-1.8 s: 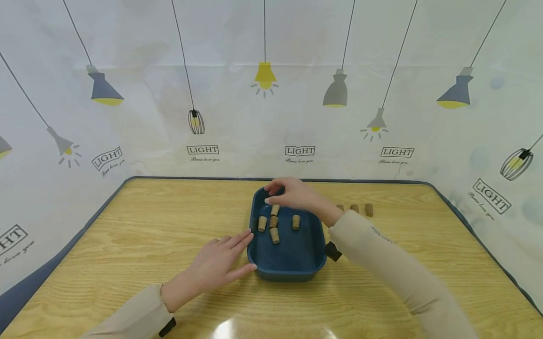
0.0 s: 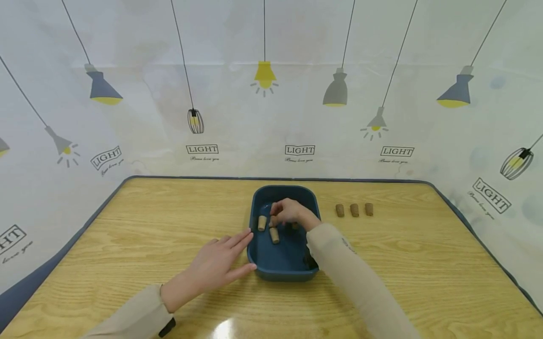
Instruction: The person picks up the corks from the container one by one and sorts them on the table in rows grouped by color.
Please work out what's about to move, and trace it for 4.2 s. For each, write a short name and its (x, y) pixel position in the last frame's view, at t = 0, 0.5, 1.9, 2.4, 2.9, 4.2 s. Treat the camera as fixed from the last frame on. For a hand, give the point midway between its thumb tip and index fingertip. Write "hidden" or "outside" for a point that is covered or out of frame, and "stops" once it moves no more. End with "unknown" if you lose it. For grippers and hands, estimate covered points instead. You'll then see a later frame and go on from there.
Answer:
dark brown cork: (273, 221) (273, 221) (272, 217) (277, 200) (298, 199) (376, 207)
right hand: (271, 217) (271, 218) (270, 214) (275, 200) (294, 199) (368, 205)

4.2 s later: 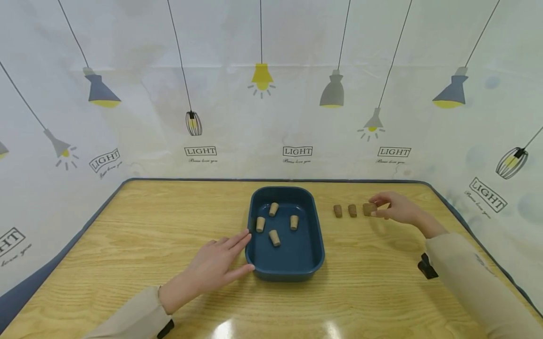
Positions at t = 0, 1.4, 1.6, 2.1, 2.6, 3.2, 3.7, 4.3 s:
right hand: (366, 205) (374, 205) (374, 205) (374, 200) (355, 194) (322, 199) (295, 195) (270, 190)

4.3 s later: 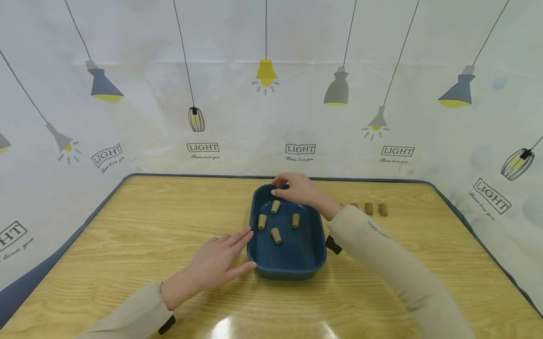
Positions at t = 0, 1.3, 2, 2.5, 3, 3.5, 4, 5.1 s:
light tan cork: (276, 206) (276, 205) (281, 206) (275, 197) (278, 189) (294, 197) (308, 204) (338, 225)
right hand: (273, 188) (272, 200) (279, 200) (274, 195) (277, 189) (293, 197) (307, 203) (337, 223)

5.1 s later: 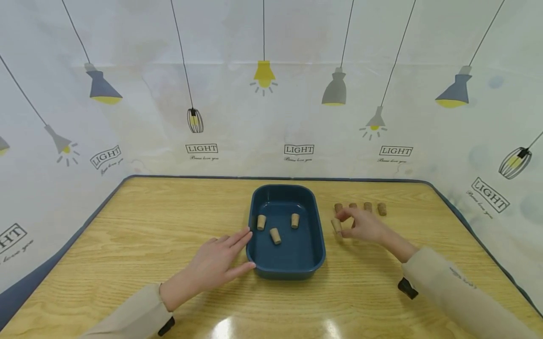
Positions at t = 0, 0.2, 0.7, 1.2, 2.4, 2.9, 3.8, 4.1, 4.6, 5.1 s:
right hand: (336, 223) (338, 226) (342, 227) (342, 227) (312, 203) (286, 201) (260, 199) (259, 203) (263, 212) (260, 218)

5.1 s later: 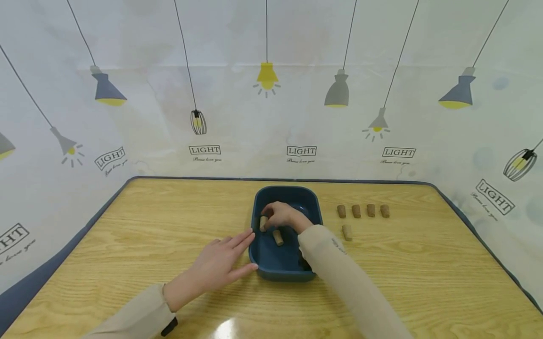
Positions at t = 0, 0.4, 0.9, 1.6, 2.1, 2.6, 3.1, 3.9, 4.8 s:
light tan cork: (264, 223) (264, 222) (268, 212) (278, 201) (291, 206) (313, 212) (339, 216) (372, 231) (363, 231)
right hand: (263, 219) (264, 220) (268, 210) (277, 199) (290, 204) (310, 209) (335, 214) (365, 226) (359, 226)

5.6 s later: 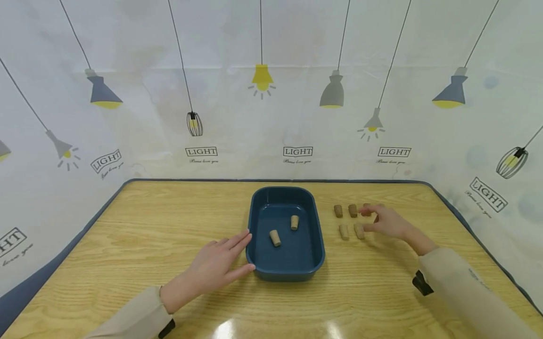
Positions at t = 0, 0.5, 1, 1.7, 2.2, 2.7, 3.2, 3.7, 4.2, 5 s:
light tan cork: (275, 238) (275, 238) (275, 238) (275, 238) (275, 238) (275, 238) (275, 238) (274, 235) (277, 219) (311, 214)
right hand: (355, 216) (322, 200) (286, 207) (265, 217) (266, 225) (274, 232) (274, 235) (274, 233) (277, 218) (310, 212)

